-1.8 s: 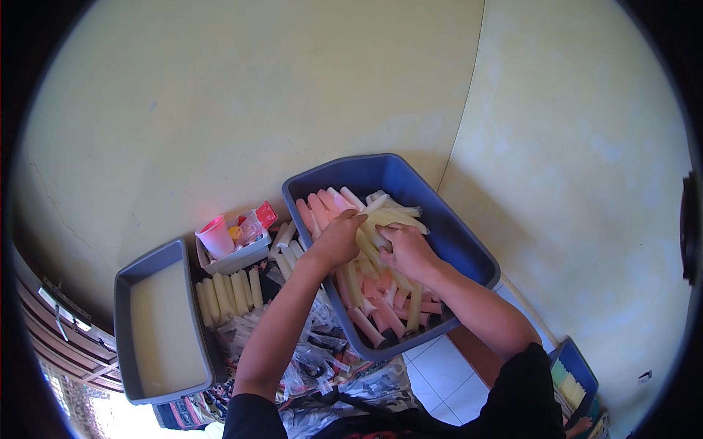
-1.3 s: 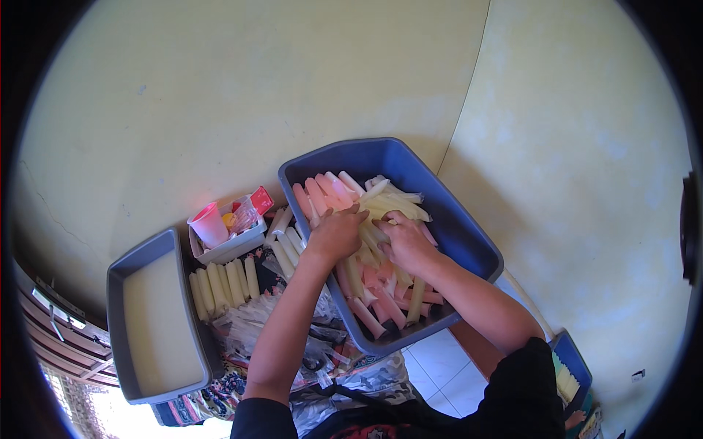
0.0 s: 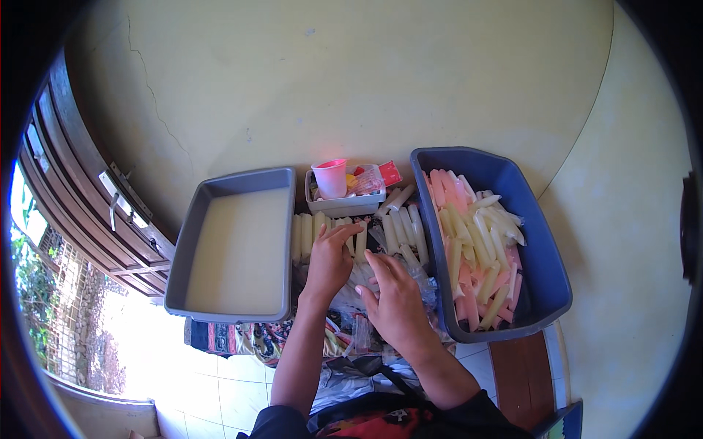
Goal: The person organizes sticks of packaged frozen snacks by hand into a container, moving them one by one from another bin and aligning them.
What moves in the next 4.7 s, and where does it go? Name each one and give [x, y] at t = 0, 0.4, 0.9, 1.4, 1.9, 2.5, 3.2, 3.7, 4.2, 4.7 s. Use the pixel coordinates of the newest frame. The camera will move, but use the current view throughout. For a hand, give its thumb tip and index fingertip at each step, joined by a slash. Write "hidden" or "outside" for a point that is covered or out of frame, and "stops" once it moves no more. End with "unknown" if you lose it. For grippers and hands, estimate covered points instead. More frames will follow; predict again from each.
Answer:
bunch of pale yellow ice pops: [348, 236] [361, 241] [366, 245] [370, 245] [379, 229] [449, 226] [486, 227] [478, 245] [477, 245] hidden
left hand: [341, 248]/[359, 228] [349, 236]/[363, 223] [359, 239]/[372, 225] [360, 239]/[372, 225] [366, 215]/[379, 203] [433, 197]/[459, 188] [476, 218]/[487, 208] [456, 235]/[476, 225] [458, 233]/[473, 225] [411, 238]/[433, 219]
right hand: [362, 289]/[369, 252] [363, 260]/[368, 237] [366, 257]/[370, 240] [369, 254]/[374, 233] [376, 249]/[385, 222] [451, 249]/[462, 218] [500, 238]/[498, 217] [488, 260]/[483, 242] [486, 263]/[483, 242] [472, 277]/[471, 238]

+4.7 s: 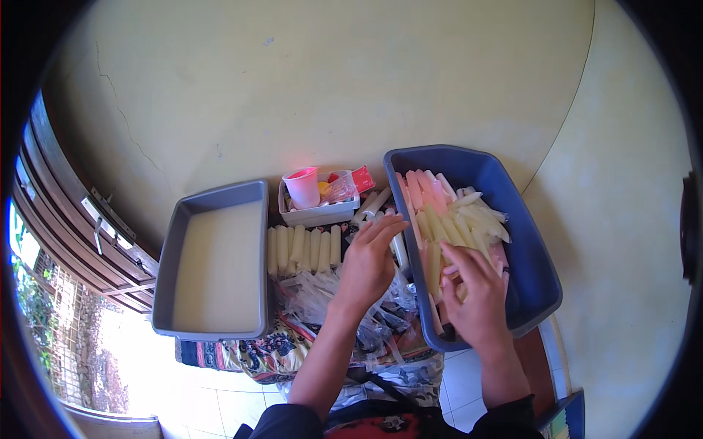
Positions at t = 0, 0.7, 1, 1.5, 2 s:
left hand: [384, 246]/[405, 225] [323, 245]/[332, 225] [335, 242]/[343, 229] [325, 239]/[336, 218] [335, 240]/[334, 214]
right hand: [450, 283]/[445, 244] [338, 263]/[341, 239] [341, 261]/[345, 239] [341, 259]/[343, 234] [346, 277]/[355, 231]

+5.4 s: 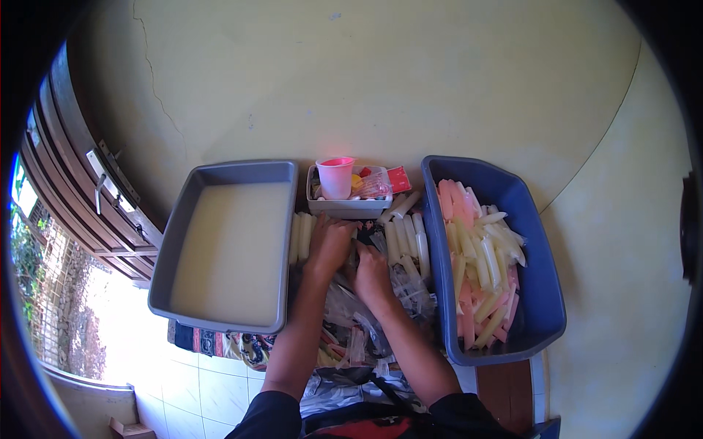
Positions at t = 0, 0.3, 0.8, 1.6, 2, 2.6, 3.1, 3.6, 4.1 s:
bunch of pale yellow ice pops: [350, 252] [353, 250] [355, 238] [493, 243] [495, 238] [494, 247] [512, 269] stops
left hand: [346, 237]/[356, 228] [345, 240]/[359, 223] [344, 226]/[361, 210] [451, 220]/[474, 184] [464, 227]/[486, 202] [467, 244]/[477, 227] [476, 257]/[491, 245] [477, 294]/[491, 286] [474, 288]/[475, 288]
right hand: [347, 264]/[354, 241] [348, 263]/[357, 236] [350, 262]/[365, 219] [465, 259]/[476, 218] [485, 249]/[489, 221] [475, 255]/[485, 233] [493, 279]/[511, 250] [484, 315]/[499, 304] [485, 313]/[486, 310]

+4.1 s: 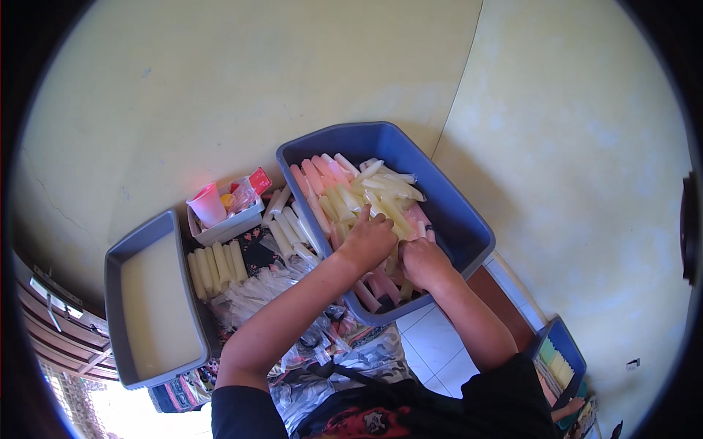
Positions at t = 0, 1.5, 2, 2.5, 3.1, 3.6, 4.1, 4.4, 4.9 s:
bunch of pale yellow ice pops: [281, 239] [281, 239] [281, 239] [288, 236] [278, 236] [271, 231] [376, 194] [372, 212] [373, 218]
left hand: [381, 243]/[383, 243] [264, 304]/[263, 299] [255, 268]/[257, 258] [276, 229]/[279, 219] [268, 221]/[269, 208] [271, 226]/[262, 195] [359, 185]/[371, 169] [355, 209]/[368, 192] [355, 215]/[362, 198]
right hand: [406, 262]/[406, 259] [288, 312]/[279, 304] [287, 277]/[281, 262] [295, 250]/[295, 247] [280, 249]/[282, 229] [282, 270]/[283, 228] [383, 212]/[382, 184] [378, 229]/[377, 203] [373, 237]/[371, 205]

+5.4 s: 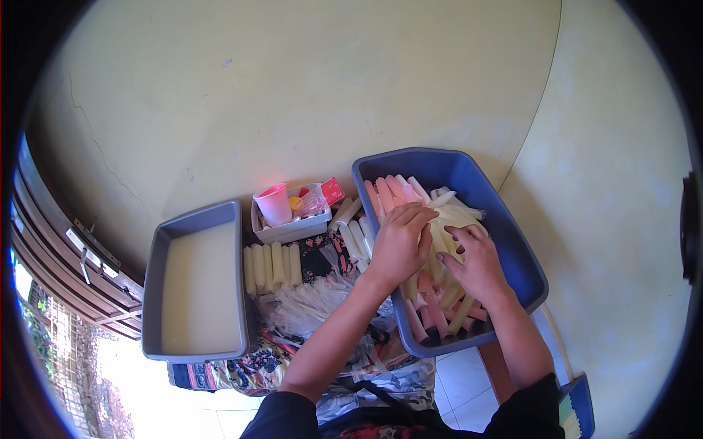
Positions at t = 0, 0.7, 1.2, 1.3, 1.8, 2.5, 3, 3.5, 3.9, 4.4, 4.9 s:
bunch of pale yellow ice pops: [291, 264] [294, 261] [305, 268] [305, 268] [306, 261] [414, 232] [433, 238] [434, 246] [435, 247] [408, 240] hidden
left hand: [423, 232]/[431, 218] [290, 265]/[295, 248] [299, 253]/[303, 244] [299, 254]/[303, 245] [293, 258]/[299, 234] [384, 222]/[403, 190] [415, 233]/[429, 216] [416, 245]/[428, 227] [416, 246]/[427, 230] [377, 243]/[389, 226] [293, 278]/[297, 260]
right hand: [441, 260]/[447, 230] [313, 279]/[315, 253] [309, 278]/[307, 264] [307, 278]/[308, 264] [310, 275]/[313, 250] [416, 256]/[425, 215] [436, 258]/[441, 234] [432, 265]/[436, 238] [433, 266]/[438, 239] [410, 280]/[419, 235] [320, 287]/[323, 260]

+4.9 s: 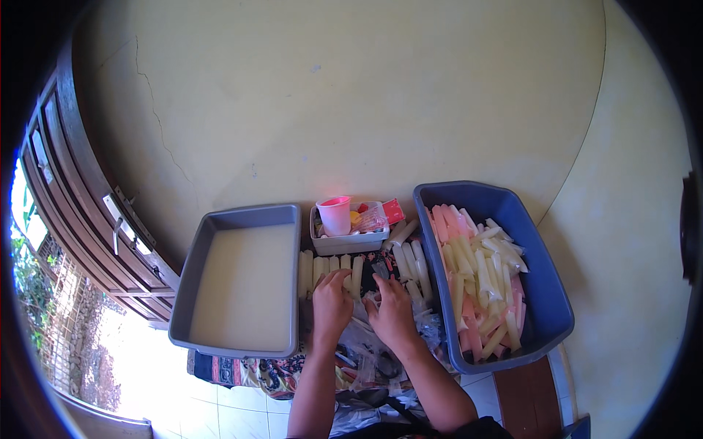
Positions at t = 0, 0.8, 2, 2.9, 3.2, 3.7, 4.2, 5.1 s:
bunch of pale yellow ice pops: [345, 271] [361, 277] [495, 262] [486, 269] [485, 267] [483, 265] hidden hidden
left hand: [343, 288]/[350, 271] [354, 268]/[363, 254] [467, 251]/[490, 235] [468, 262]/[485, 248] [468, 262]/[483, 248] [455, 259]/[469, 247] [340, 271]/[348, 257] [343, 266]/[350, 249]
right hand: [369, 300]/[376, 275] [363, 290]/[366, 266] [489, 284]/[500, 250] [481, 282]/[489, 259] [483, 281]/[490, 258] [492, 286]/[504, 252] [362, 308]/[367, 281] [362, 292]/[365, 269]

